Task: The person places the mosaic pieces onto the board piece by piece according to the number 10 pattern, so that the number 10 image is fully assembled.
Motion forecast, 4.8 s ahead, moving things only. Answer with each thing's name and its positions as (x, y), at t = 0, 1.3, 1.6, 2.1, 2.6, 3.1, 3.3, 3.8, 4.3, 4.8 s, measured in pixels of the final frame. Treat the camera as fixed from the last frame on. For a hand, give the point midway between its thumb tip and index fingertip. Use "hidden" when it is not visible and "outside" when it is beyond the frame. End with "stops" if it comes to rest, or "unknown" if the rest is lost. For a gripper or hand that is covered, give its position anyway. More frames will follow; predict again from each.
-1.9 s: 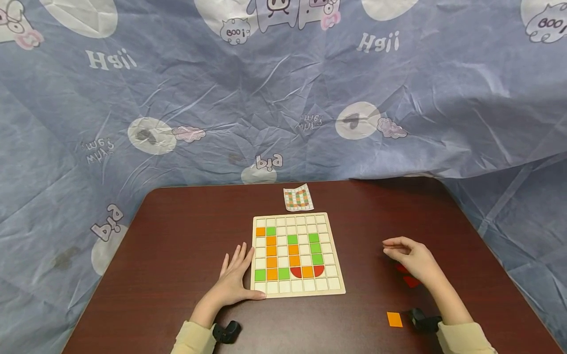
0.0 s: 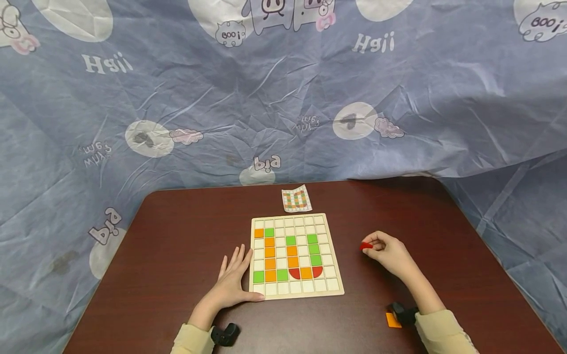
red quarter-circle mosaic piece: (367, 246) (316, 226) (311, 227) stops
right hand: (370, 248) (324, 226) (319, 227) (315, 229) (317, 229) (348, 230) (362, 241) (380, 279) (391, 312) (392, 315)

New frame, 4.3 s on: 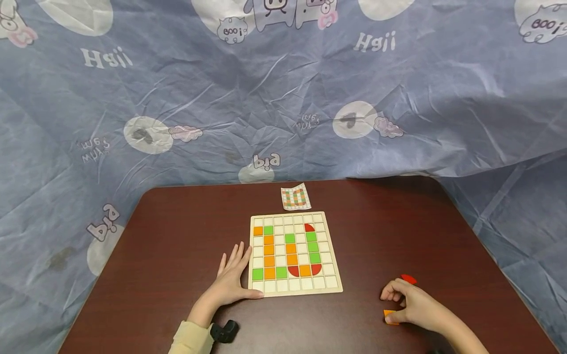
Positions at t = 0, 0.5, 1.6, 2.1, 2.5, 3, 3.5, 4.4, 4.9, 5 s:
orange square mosaic piece: (390, 316) (389, 309) (378, 287) (351, 272) (335, 253) (319, 235) (306, 223) (299, 225) stops
right hand: (390, 310) (390, 313) (374, 289) (355, 266) (342, 250) (325, 231) (313, 220) (306, 223) stops

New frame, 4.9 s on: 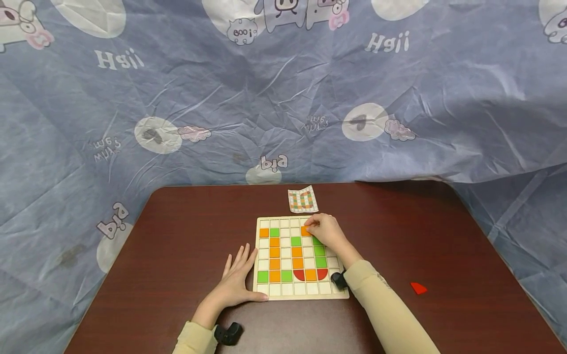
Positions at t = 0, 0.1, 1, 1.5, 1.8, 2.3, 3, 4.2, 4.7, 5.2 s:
red quarter-circle mosaic piece: (419, 288) (419, 288) (419, 288) (419, 288) (419, 288) (419, 288) (419, 288) (412, 281) (383, 263) (353, 248)
right hand: (312, 228) (312, 229) (315, 231) (335, 236) (349, 241) (379, 256) (416, 276) (415, 285) (385, 266) (355, 249)

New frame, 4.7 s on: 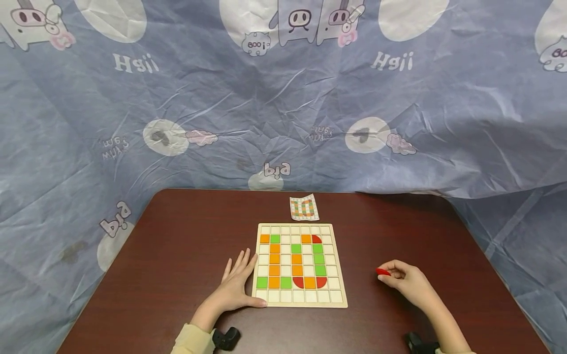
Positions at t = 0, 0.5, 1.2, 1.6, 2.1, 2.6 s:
red quarter-circle mosaic piece: (383, 271) (354, 255) (314, 237) (299, 236) stops
right hand: (384, 274) (356, 256) (320, 236) (304, 235) stops

